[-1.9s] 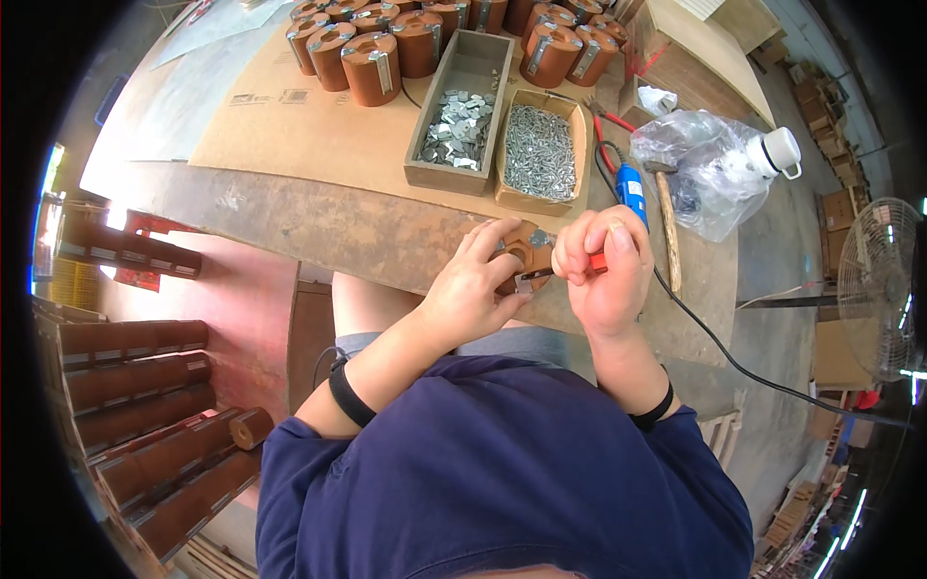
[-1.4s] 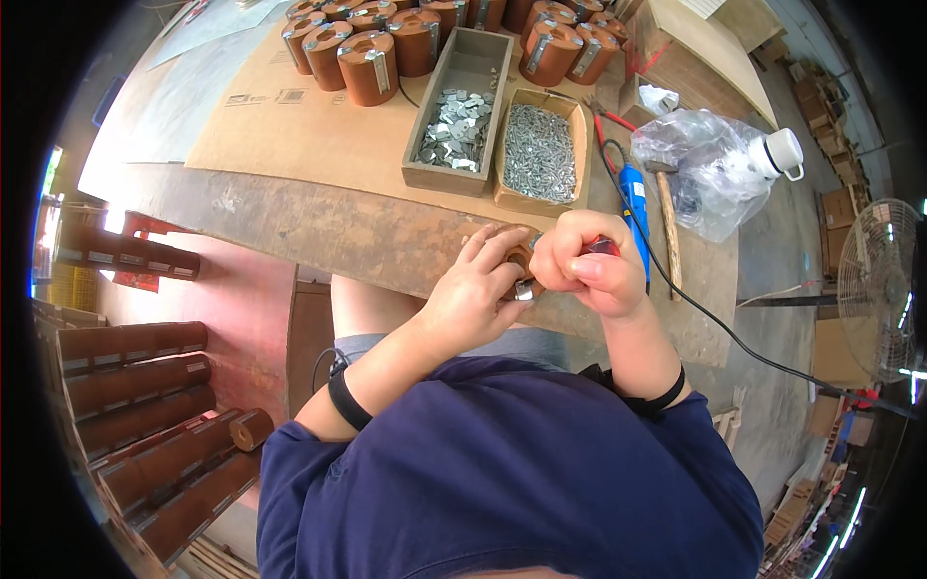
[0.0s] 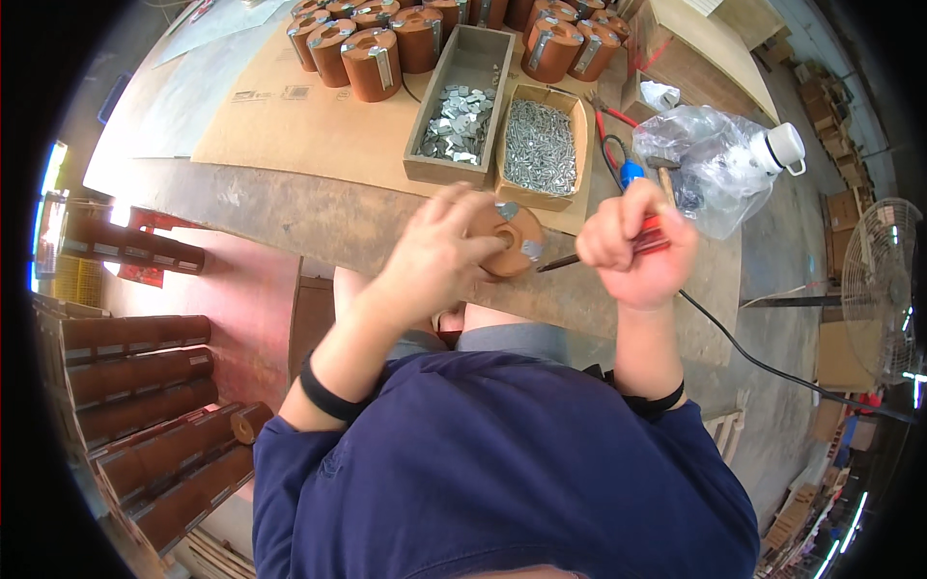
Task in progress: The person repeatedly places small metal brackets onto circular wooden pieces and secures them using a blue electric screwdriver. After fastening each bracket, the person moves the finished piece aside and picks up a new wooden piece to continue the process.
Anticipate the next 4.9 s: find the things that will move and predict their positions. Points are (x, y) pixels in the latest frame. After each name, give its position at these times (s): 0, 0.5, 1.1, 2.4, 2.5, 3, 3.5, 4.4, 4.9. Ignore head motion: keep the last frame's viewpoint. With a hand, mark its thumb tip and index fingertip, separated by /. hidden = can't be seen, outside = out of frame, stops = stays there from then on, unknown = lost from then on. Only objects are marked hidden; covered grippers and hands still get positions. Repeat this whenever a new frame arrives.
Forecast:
brown wooden cylinder with metal strips: (505, 239) (509, 244) (509, 249) (510, 246) (513, 245) (515, 249) (472, 84) outside outside
red-handled screwdriver: (616, 248) (595, 251) (573, 250) (564, 237) (569, 237) hidden hidden hidden hidden
left hand: (478, 270)/(505, 241) (510, 279)/(509, 251) (516, 281)/(514, 252) (519, 300)/(519, 256) (520, 300)/(517, 243) (505, 290)/(478, 236) (488, 139)/(440, 89) outside (357, 44)/(325, 20)
right hand: (660, 211)/(629, 239) (653, 203)/(619, 225) (629, 199)/(593, 226) (574, 241)/(575, 254) (581, 240)/(582, 254) (617, 225)/(622, 230) (569, 252)/(578, 250) (570, 258)/(579, 256) (580, 251)/(586, 250)

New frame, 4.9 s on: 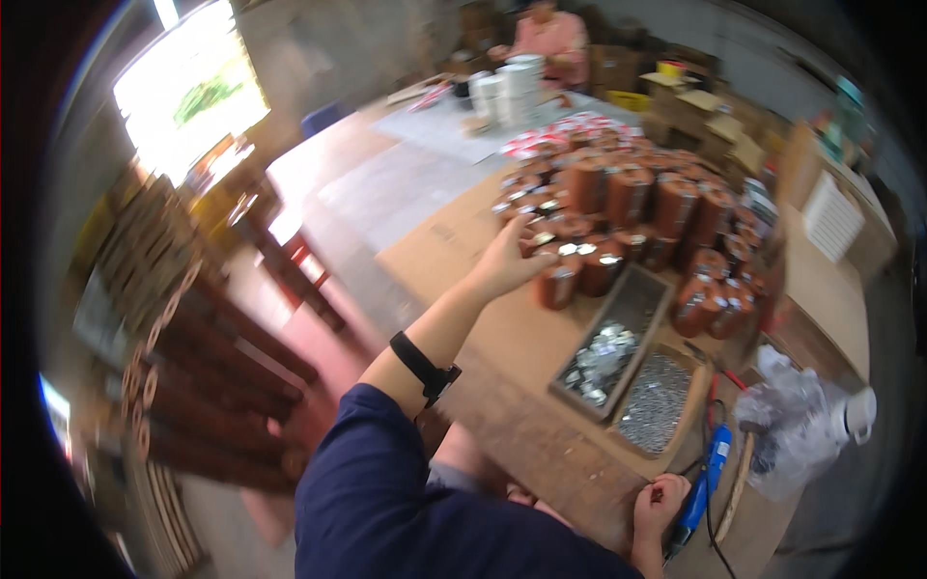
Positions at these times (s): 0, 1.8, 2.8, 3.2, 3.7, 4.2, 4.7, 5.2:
brown wooden cylinder with metal strips: hidden (350, 457) (605, 473) (613, 476) (602, 471) (610, 471) (614, 477) (621, 481)
blue electric screwdriver: (702, 485) (702, 485) (710, 477) (712, 472) (712, 462) stops
left hand: (548, 261)/(529, 219) (343, 453)/(334, 452) (582, 487)/(602, 466) (591, 492)/(619, 448) (576, 500)/(589, 440) (579, 501)/(595, 442) (580, 519)/(612, 494) (607, 514)/(642, 465)
right hand: (652, 489)/(657, 490) (662, 494)/(664, 487) (682, 504)/(687, 500) (694, 493)/(719, 478) (691, 480)/(723, 468) stops

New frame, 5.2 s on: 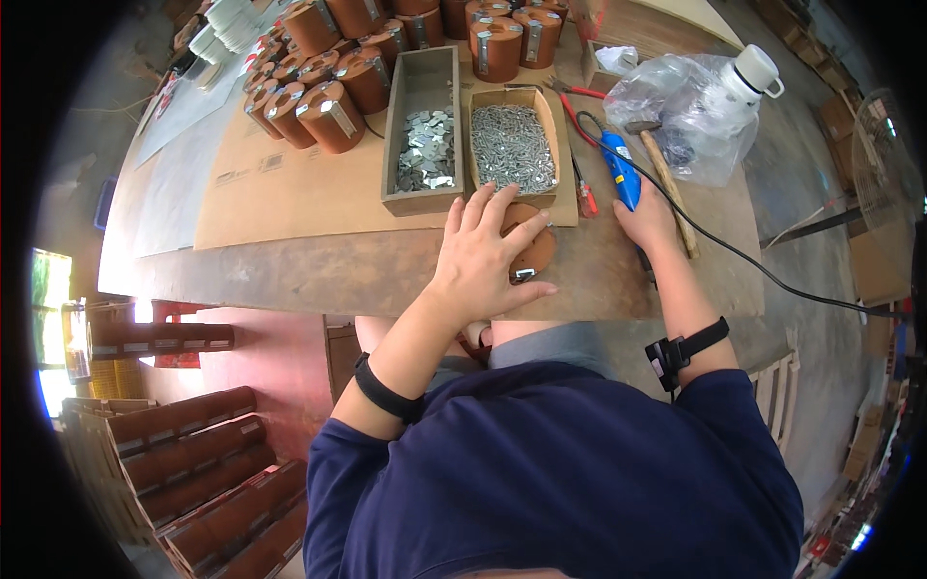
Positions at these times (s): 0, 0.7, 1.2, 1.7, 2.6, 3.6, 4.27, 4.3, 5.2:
blue electric screwdriver: (624, 177) (623, 178) (623, 179) (625, 178) (623, 176) (623, 177) (618, 179) (617, 179) (596, 168)
small metal bracket: hidden hidden (423, 157) (471, 211) (521, 268) (519, 266) (519, 266) (519, 266) hidden
left hand: (548, 287)/(540, 213) (431, 171)/(424, 161) (419, 160)/(420, 159) (466, 216)/(467, 199) (522, 283)/(521, 250) (525, 267)/(516, 221) (506, 180)/(500, 173) (505, 180)/(500, 174) (470, 141)/(471, 133)
right hand: (619, 203)/(644, 175) (618, 204)/(644, 176) (619, 204)/(644, 176) (619, 204)/(644, 175) (618, 203)/(644, 174) (619, 204)/(645, 176) (614, 205)/(640, 181) (614, 206)/(639, 183) (597, 202)/(616, 185)

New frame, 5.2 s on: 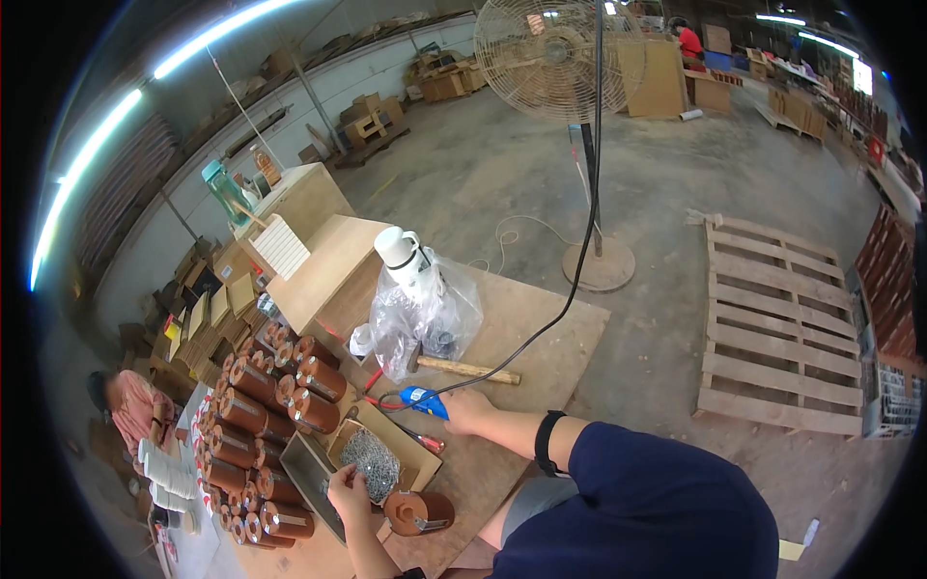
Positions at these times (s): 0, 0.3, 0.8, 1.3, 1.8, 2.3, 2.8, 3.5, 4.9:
blue electric screwdriver: (430, 404) (429, 402) (371, 397) (416, 378) (425, 378) (411, 397) (397, 399) (312, 465) (328, 456)
small silver screw: (356, 469) (353, 474) (390, 505) (410, 521) (412, 525) (425, 530) (427, 531) (378, 552) (388, 539)
left hand: (357, 473)/(353, 468) (353, 476)/(353, 475) (381, 505)/(380, 509) (418, 519)/(414, 514) (412, 524)/(415, 519) (421, 530)/(422, 529) (431, 532)/(427, 531) (414, 538)/(408, 518) (445, 515)/(414, 505)
right hand: (449, 422)/(448, 399) (448, 421)/(447, 399) (368, 429)/(358, 381) (383, 432)/(378, 368) (396, 442)/(380, 363) (396, 484)/(357, 402) (379, 470)/(354, 397) (332, 524)/(306, 484) (350, 512)/(318, 475)

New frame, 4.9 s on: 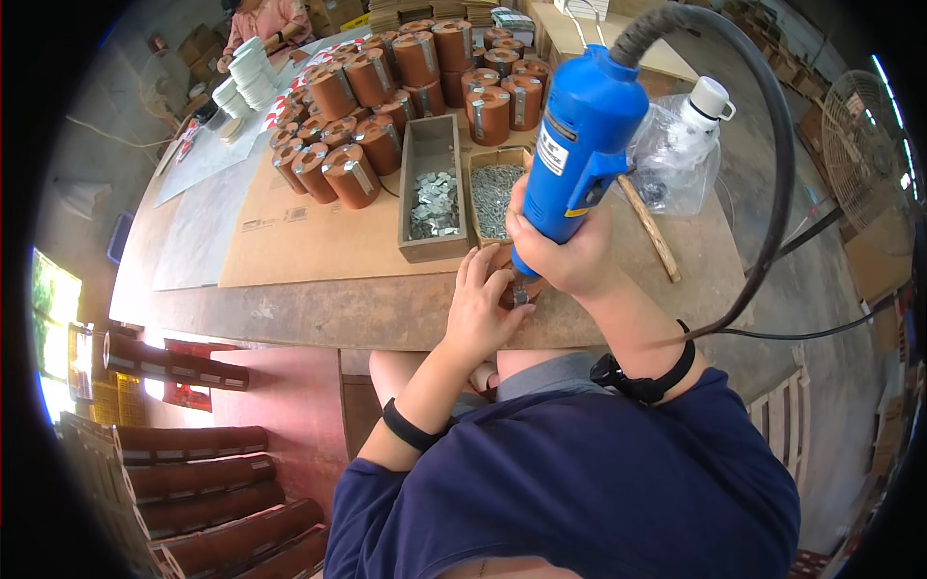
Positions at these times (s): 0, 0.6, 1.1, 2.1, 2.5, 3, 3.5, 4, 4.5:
brown wooden cylinder with metal strips: (516, 281) (513, 285) (513, 286) (513, 280) (481, 290) (523, 287) (517, 283) stops
blue electric screwdriver: (574, 156) (551, 157) (559, 155) (651, 254) (641, 261) stops
small metal bracket: (520, 294) (518, 297) (518, 297) (517, 302) hidden hidden hidden (493, 265) (493, 265)
left hand: (526, 310)/(515, 275) (529, 312)/(517, 280) (528, 312)/(514, 282) (533, 313)/(516, 277) (477, 318)/(476, 281) (529, 318)/(522, 288) (522, 311)/(512, 275) (424, 217)/(428, 215) (429, 203)/(430, 198)
right hand: (514, 225)/(531, 160) (506, 227)/(509, 198) (509, 225)/(519, 162) (647, 234)/(648, 239) (640, 241)/(637, 248) stops

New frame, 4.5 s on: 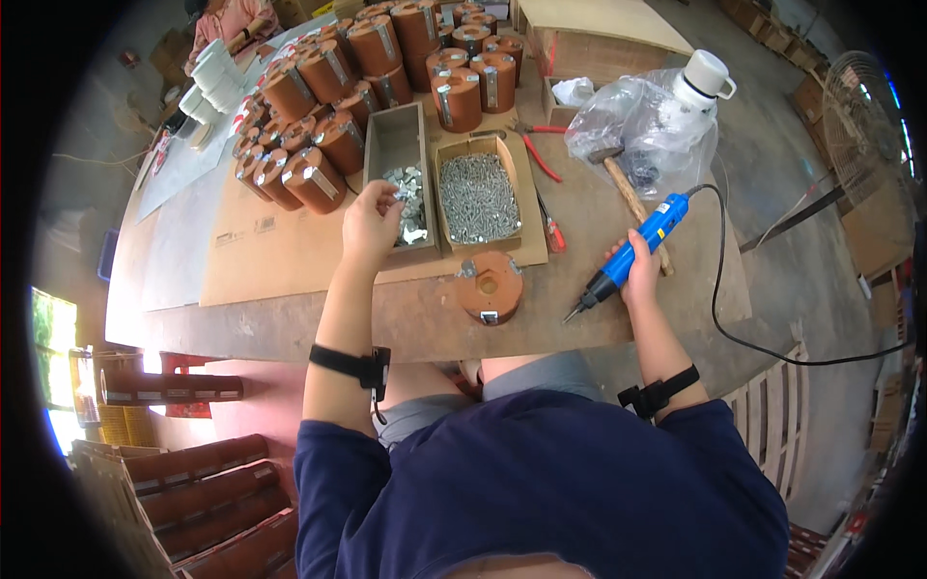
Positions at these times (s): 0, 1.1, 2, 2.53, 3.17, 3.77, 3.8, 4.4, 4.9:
blue electric screwdriver: (633, 252) (635, 252) (633, 255) (632, 257) (619, 245) (620, 244) (620, 244) (682, 213) (718, 259)
small metal bracket: (394, 198) (498, 309) (501, 312) hidden hidden hidden hidden hidden hidden
small silver screw: hidden hidden hidden hidden hidden (467, 192) (469, 194) (498, 297) (493, 327)
left hand: (398, 204)/(399, 198) (509, 326)/(501, 294) (504, 324)/(495, 304) (492, 304)/(479, 268) (460, 210)/(456, 200) (463, 200)/(459, 197) (465, 201)/(460, 199) (490, 304)/(491, 291) (485, 338)/(485, 322)

